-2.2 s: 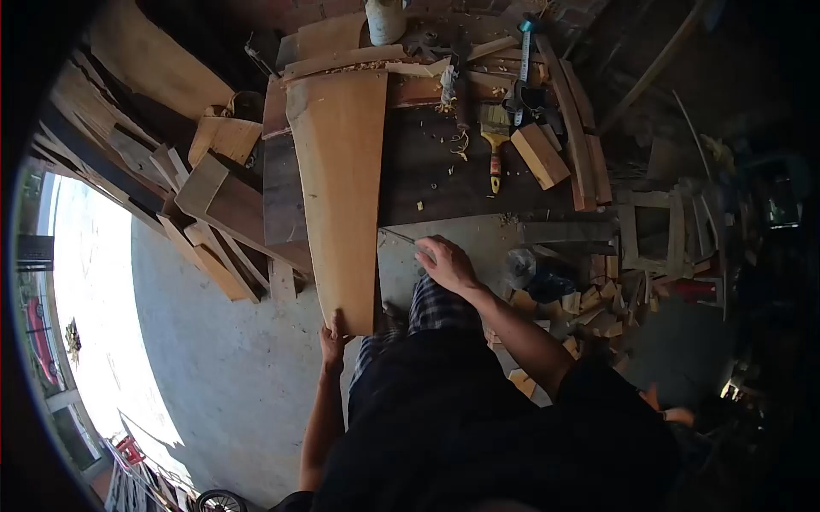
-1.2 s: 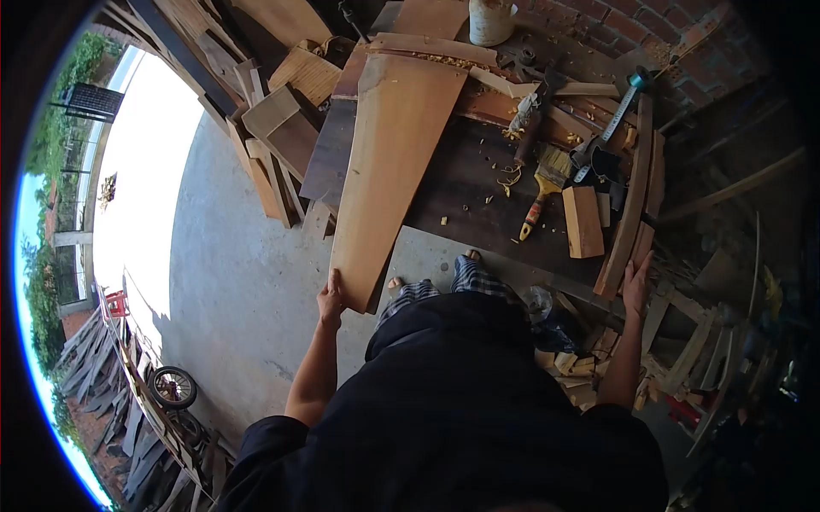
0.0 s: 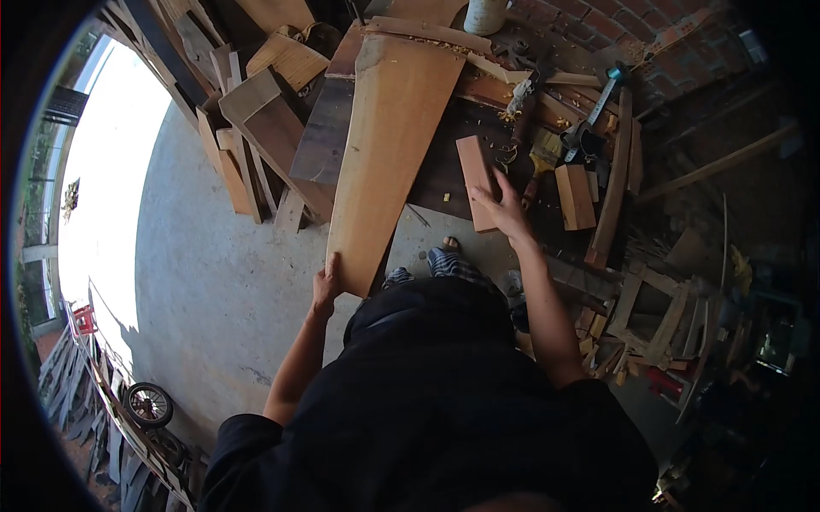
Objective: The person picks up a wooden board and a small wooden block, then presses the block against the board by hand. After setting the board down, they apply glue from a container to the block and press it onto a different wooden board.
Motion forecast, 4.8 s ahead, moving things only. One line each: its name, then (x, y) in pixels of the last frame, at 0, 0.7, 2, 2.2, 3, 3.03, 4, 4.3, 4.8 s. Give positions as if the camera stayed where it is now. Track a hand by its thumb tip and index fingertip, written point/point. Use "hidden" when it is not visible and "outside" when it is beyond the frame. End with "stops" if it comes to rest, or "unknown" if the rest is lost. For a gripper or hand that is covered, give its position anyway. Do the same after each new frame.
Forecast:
light tapered wooden board: (387, 156) (403, 151) (401, 161) (411, 145) (399, 138) (398, 138) (396, 121) stops
small reddish wooden block: (478, 182) (445, 167) (414, 169) (414, 169) (414, 169) (414, 169) (443, 156) (342, 141) (383, 37)
narrow brown plank: (383, 266) hidden (325, 240) (338, 187) hidden hidden (376, 249) hidden hidden
left hand: (332, 252)/(343, 265) (372, 248)/(377, 260) (350, 211)/(351, 201) (357, 200)/(361, 196) (349, 208)/(345, 198) (349, 210)/(344, 200) (327, 211)/(327, 209) (365, 168)/(363, 135) (393, 47)/(398, 35)
right hand: (473, 189)/(491, 162) (451, 187)/(471, 152) (406, 197)/(424, 192) (410, 191)/(428, 181) (383, 214)/(409, 205) (382, 213)/(410, 205) (455, 186)/(483, 157) (355, 200)/(371, 168) (377, 78)/(390, 65)

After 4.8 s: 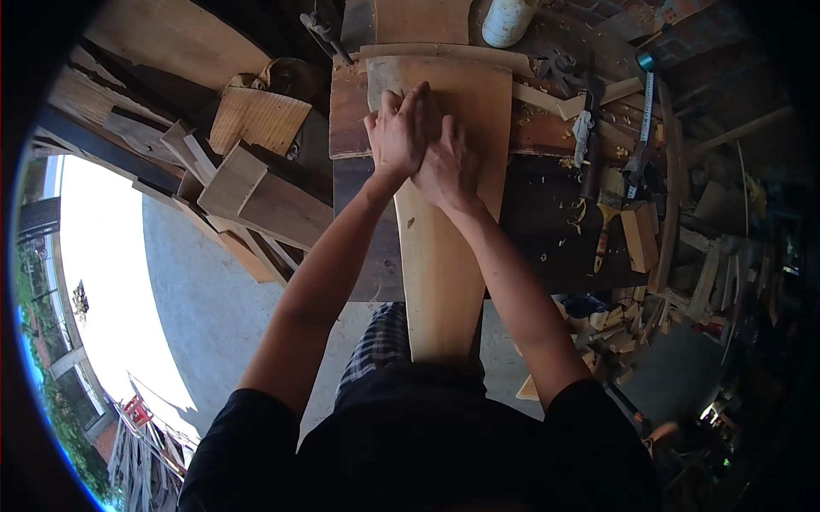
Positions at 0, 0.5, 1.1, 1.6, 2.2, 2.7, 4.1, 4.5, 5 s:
small reddish wooden block: (425, 118) (412, 251) (382, 79) (446, 284) (508, 58) (470, 271) (493, 32) (456, 251) (391, 44)
left hand: (422, 107)/(421, 84) (423, 245)/(410, 210) (383, 75)/(377, 53) (455, 298)/(435, 251) (504, 61)/(496, 31) (467, 299)/(450, 247) (488, 40)/(471, 7) (467, 277)/(438, 221) (399, 61)/(368, 34)
right hand: (413, 157)/(424, 133) (420, 271)/(427, 242) (381, 115)/(386, 83) (441, 312)/(446, 278) (476, 89)/(496, 64) (450, 315)/(460, 280) (468, 63)/(483, 45) (444, 290)/(456, 253) (395, 86)/(396, 59)

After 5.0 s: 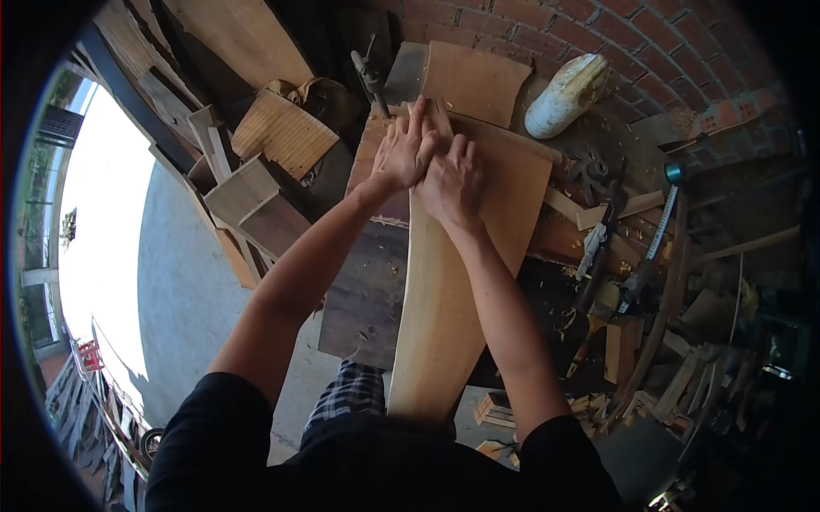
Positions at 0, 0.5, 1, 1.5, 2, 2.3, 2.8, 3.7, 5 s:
small reddish wooden block: (434, 125) (436, 347) (546, 196) (454, 364) (438, 176) (431, 143) (421, 323) (435, 381) (515, 244)
left hand: (436, 135)/(415, 95) (437, 366)/(422, 314) (543, 203)/(539, 153) (450, 379)/(444, 328) (438, 187)/(416, 140) (430, 140)/(408, 101) (426, 342)/(406, 290) (430, 396)/(423, 350) (501, 245)/(500, 192)
right hand: (426, 163)/(434, 134) (416, 372)/(434, 360) (509, 218)/(532, 206) (428, 382)/(448, 370) (425, 220)/(436, 185) (421, 172)/(430, 154) (412, 356)/(425, 339) (412, 406)/(431, 395) (479, 273)/(499, 246)

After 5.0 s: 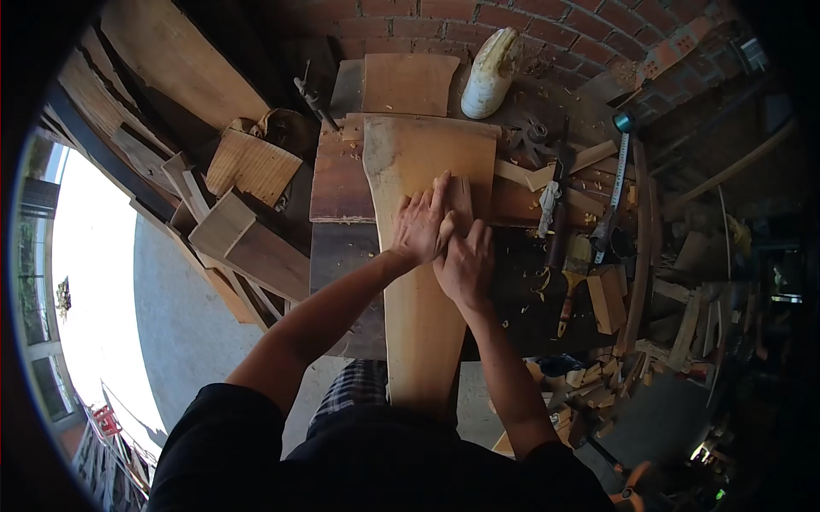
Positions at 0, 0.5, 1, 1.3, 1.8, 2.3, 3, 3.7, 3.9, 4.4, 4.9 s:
light tapered wooden board: (423, 271) (423, 271) (426, 287) (427, 288) (422, 312) (435, 360) (355, 444) (355, 334) (395, 319) (410, 314) (413, 287)
small reddish wooden block: (457, 207) (473, 215) (508, 340) (502, 364) (502, 364) (502, 364) (502, 364) (502, 364) (502, 364) (505, 349) (431, 376)
narrow brown plank: hidden hidden (458, 373) (458, 373) (458, 373) (404, 386) (383, 392) (383, 392) hidden hidden hidden
left hand: (453, 217)/(441, 169) (469, 229)/(455, 176) (395, 360)/(382, 326) (402, 380)/(390, 350) (398, 383)/(392, 367) (377, 395)/(384, 369) (241, 415)/(249, 387) (319, 415)/(331, 398) (338, 412)/(352, 403) (350, 397)/(349, 400) (401, 385)/(398, 349)
right hand: (439, 246)/(451, 218) (453, 249)/(468, 226) (498, 340)/(525, 320) (438, 365)/(461, 353) (440, 362)/(448, 354) (456, 413)/(460, 390) (454, 491)/(471, 456) (397, 360)/(400, 340) (441, 343)/(449, 326) (491, 336)/(525, 324) (429, 387)/(438, 361)

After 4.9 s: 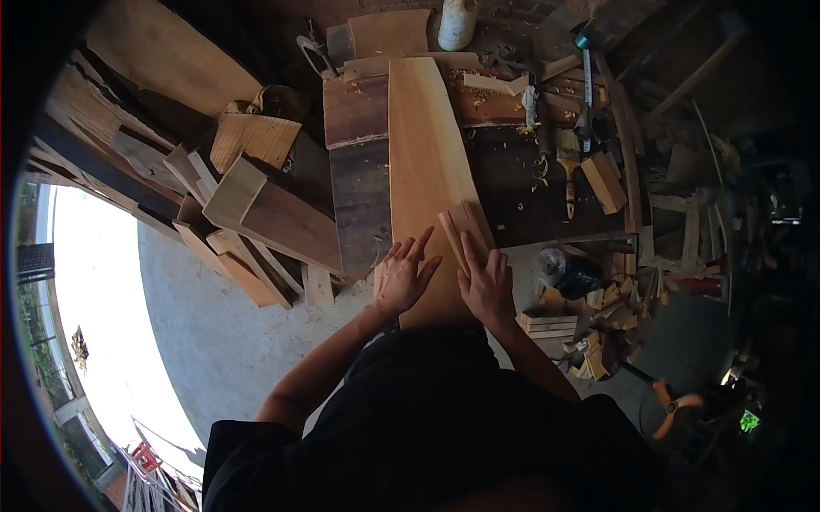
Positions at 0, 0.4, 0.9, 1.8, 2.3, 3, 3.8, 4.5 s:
small reddish wooden block: (466, 236) (447, 141) (434, 88) (383, 61) (427, 227) (461, 84) (438, 45) (416, 189)
left hand: (439, 262)/(429, 225) (443, 167)/(432, 130) (429, 96)/(415, 69) (379, 65)/(364, 45) (430, 252)/(414, 214) (463, 96)/(456, 64) (435, 52)/(430, 30) (424, 219)/(404, 182)
right hand: (463, 273)/(468, 234) (444, 189)/(451, 150) (428, 122)/(435, 84) (384, 85)/(380, 52) (432, 269)/(432, 234) (457, 118)/(468, 80) (430, 69)/(439, 39) (425, 229)/(419, 194)

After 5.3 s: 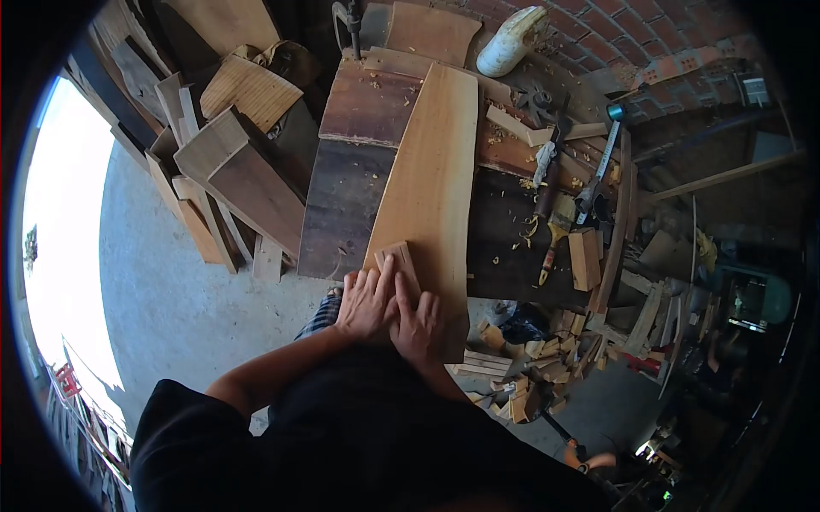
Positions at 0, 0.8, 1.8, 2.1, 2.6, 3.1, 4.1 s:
light tapered wooden board: (429, 211) (429, 211) (429, 211) (429, 211) (405, 256) (406, 302) (394, 272)
small reddish wooden block: (398, 270) (467, 111) (475, 113) (513, 237) (514, 257) stops
left hand: (396, 300)/(387, 256) (457, 123)/(460, 88) (439, 127)/(448, 86) (365, 284)/(357, 244) (371, 308)/(376, 304) (407, 363)/(397, 332) (352, 321)/(376, 322)
right hand: (393, 310)/(401, 277) (450, 133)/(469, 105) (463, 140)/(481, 100) (498, 246)/(527, 225) (424, 309)/(453, 291) (438, 336)/(402, 307) (440, 294)/(431, 282)

